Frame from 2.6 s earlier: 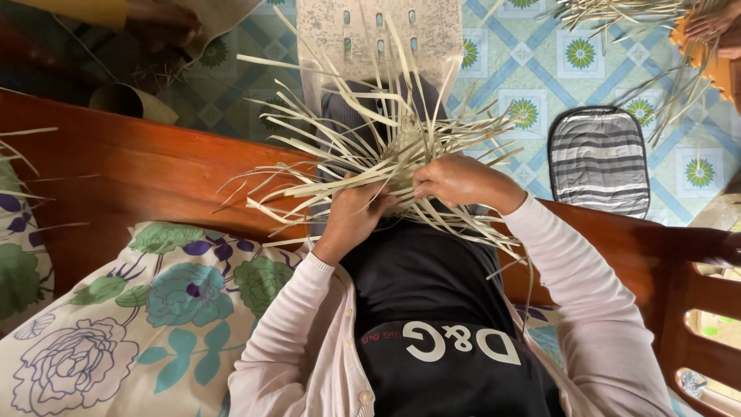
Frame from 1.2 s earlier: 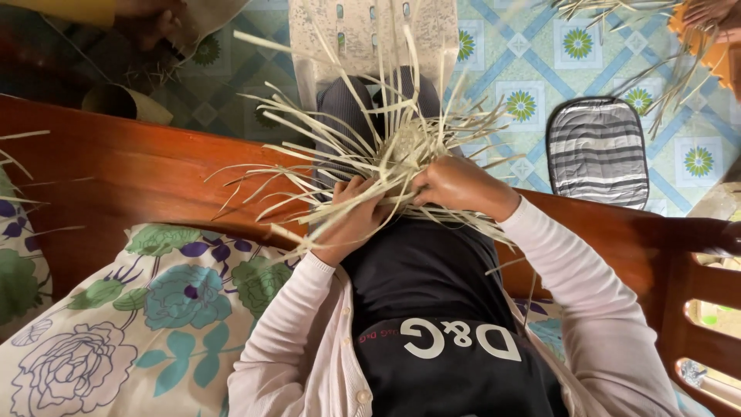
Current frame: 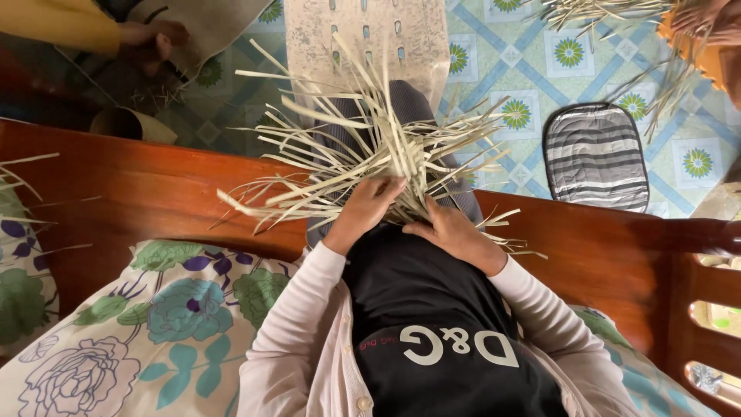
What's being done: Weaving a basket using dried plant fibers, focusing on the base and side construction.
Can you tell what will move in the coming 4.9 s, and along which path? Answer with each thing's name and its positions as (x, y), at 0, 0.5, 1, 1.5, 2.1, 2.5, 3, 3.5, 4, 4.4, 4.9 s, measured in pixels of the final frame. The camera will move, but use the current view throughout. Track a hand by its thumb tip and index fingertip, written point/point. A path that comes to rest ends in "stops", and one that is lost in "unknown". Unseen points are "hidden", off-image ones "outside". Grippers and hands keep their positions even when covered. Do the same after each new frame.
left hand: (401, 183)/(405, 192) (417, 181)/(410, 201) (422, 185)/(412, 188) (422, 178)/(415, 184) (396, 171)/(402, 195) (402, 205)/(401, 202) (404, 179)/(399, 184) (405, 190)/(403, 196) stops
right hand: (404, 229)/(423, 195) (421, 215)/(438, 190) (424, 190)/(420, 171) (380, 228)/(384, 220) (410, 214)/(416, 173) (413, 208)/(409, 175) (417, 212)/(418, 171) (444, 201)/(422, 176) (573, 169)/(570, 160) (413, 195)/(414, 193) (419, 202)/(419, 198)

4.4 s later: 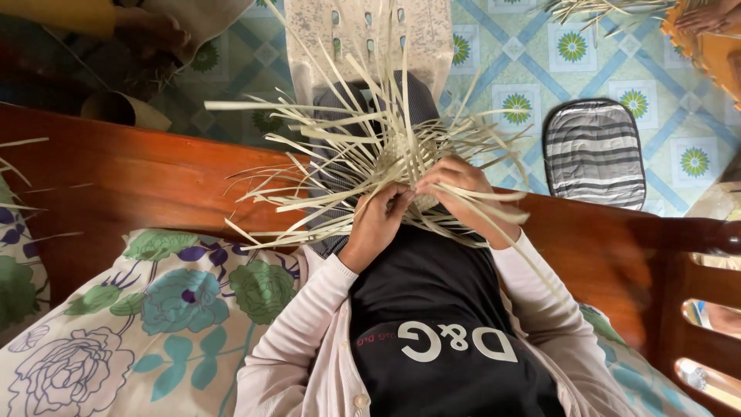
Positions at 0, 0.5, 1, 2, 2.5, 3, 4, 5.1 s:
partly woven straw basket with loose strands: (408, 167) (405, 162) (408, 160) (425, 163) (427, 165) (421, 163) stops
left hand: (411, 190)/(413, 194) (406, 189)/(413, 189) (414, 190)/(417, 182) (420, 185)/(419, 197) (425, 182)/(415, 196) (420, 189)/(408, 189) (417, 171)/(413, 195) (405, 182)/(400, 183)
right hand: (416, 189)/(417, 187) (421, 196)/(421, 192) (417, 177)/(423, 162) (440, 203)/(436, 191) (430, 165)/(434, 167) (424, 173)/(412, 156) (447, 171)/(441, 173) (416, 197)/(412, 173)

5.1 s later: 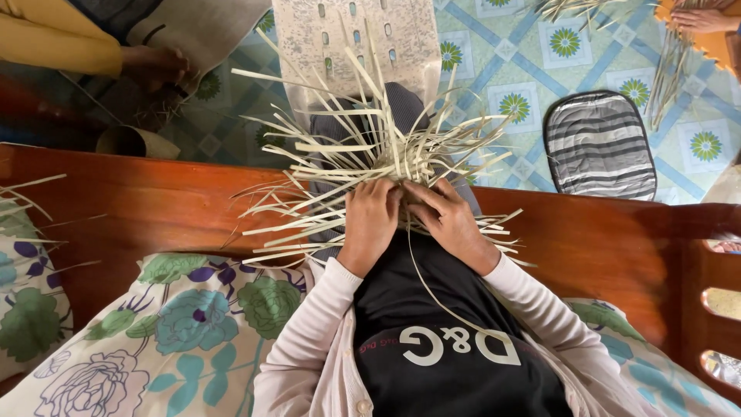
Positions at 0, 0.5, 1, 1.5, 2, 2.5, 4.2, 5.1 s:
left hand: (399, 191)/(394, 192) (398, 195)/(397, 199) (404, 201)/(408, 197) (395, 194)/(401, 196) (407, 192)/(411, 183) (415, 192)/(415, 188) (413, 186)/(407, 194) (412, 184)/(407, 180)
right hand: (411, 204)/(403, 182) (429, 204)/(428, 184) (419, 183)/(418, 184) (420, 202)/(418, 201) (404, 184)/(409, 174) (423, 196)/(415, 193) outside (409, 188)/(411, 171)

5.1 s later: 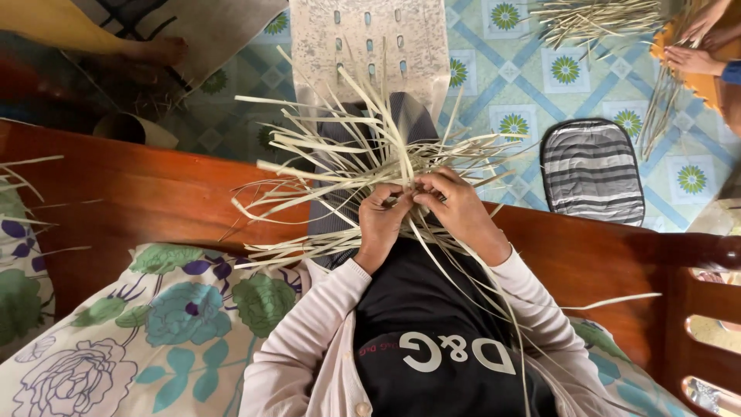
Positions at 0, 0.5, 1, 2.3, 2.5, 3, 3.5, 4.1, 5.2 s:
left hand: (416, 192)/(411, 187) (415, 186)/(410, 199) (394, 213)/(388, 206) (404, 203)/(407, 203) (405, 203)/(410, 201) (412, 196)/(417, 195) (412, 195)/(416, 190) (414, 193)/(413, 188) (424, 170)/(420, 182)
right hand: (413, 195)/(416, 178) (451, 206)/(455, 168) (422, 215)/(410, 182) (408, 193)/(411, 186) (414, 190)/(417, 183) (424, 197)/(422, 193) (428, 203)/(425, 196) (414, 174)/(418, 172) (434, 185)/(435, 181)

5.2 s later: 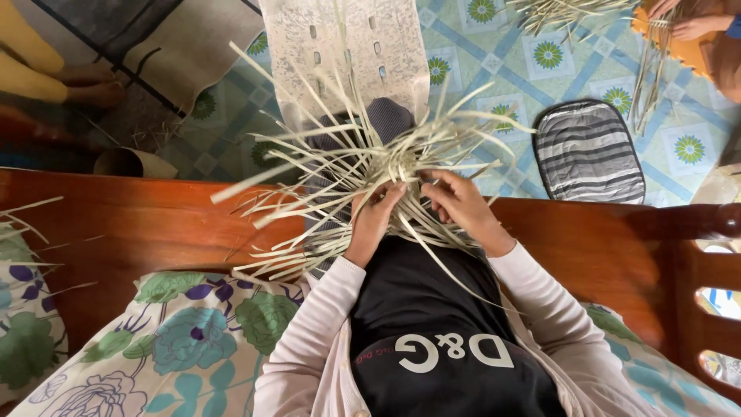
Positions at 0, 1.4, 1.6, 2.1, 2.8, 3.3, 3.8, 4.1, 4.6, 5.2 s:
left hand: (409, 174)/(407, 186) (404, 193)/(405, 193) (379, 187)/(382, 213) (381, 187)/(382, 184) (399, 187)/(386, 191) (399, 194)/(400, 196) (396, 203)/(398, 203) (396, 196)/(402, 195) (400, 196)/(403, 190) (405, 189)/(401, 188)
right hand: (422, 187)/(423, 183) (395, 230)/(401, 202) (393, 231)/(398, 188) (392, 234)/(393, 186) (395, 239)/(392, 198) (418, 206)/(405, 189) (397, 197)/(398, 195) (413, 205)/(407, 206) (402, 188)/(405, 178) (409, 205)/(403, 192)

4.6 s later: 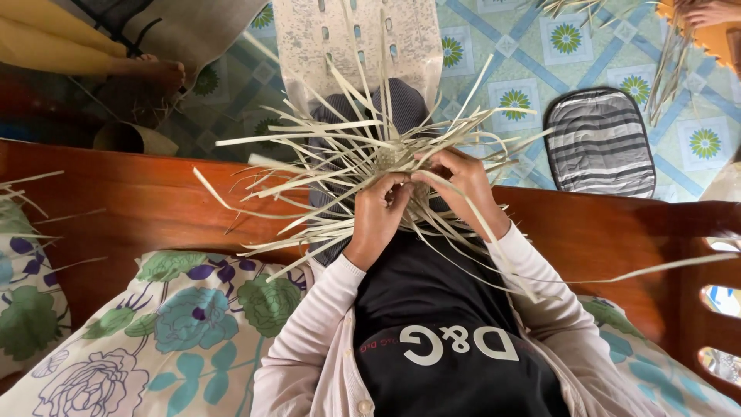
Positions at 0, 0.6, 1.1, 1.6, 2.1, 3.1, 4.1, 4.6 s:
left hand: (409, 182)/(412, 176) (413, 175)/(410, 173) (411, 182)/(404, 174) (400, 180)/(401, 177) (353, 202)/(384, 183) (399, 183)/(390, 179) (408, 185)/(410, 182) (408, 182)/(408, 177)
right hand: (411, 174)/(415, 163) (418, 192)/(412, 179) (429, 209)/(433, 191) (426, 192)/(409, 175) (412, 199)/(409, 185) (419, 202)/(410, 201) (414, 193)/(414, 190) (407, 170)/(418, 165)

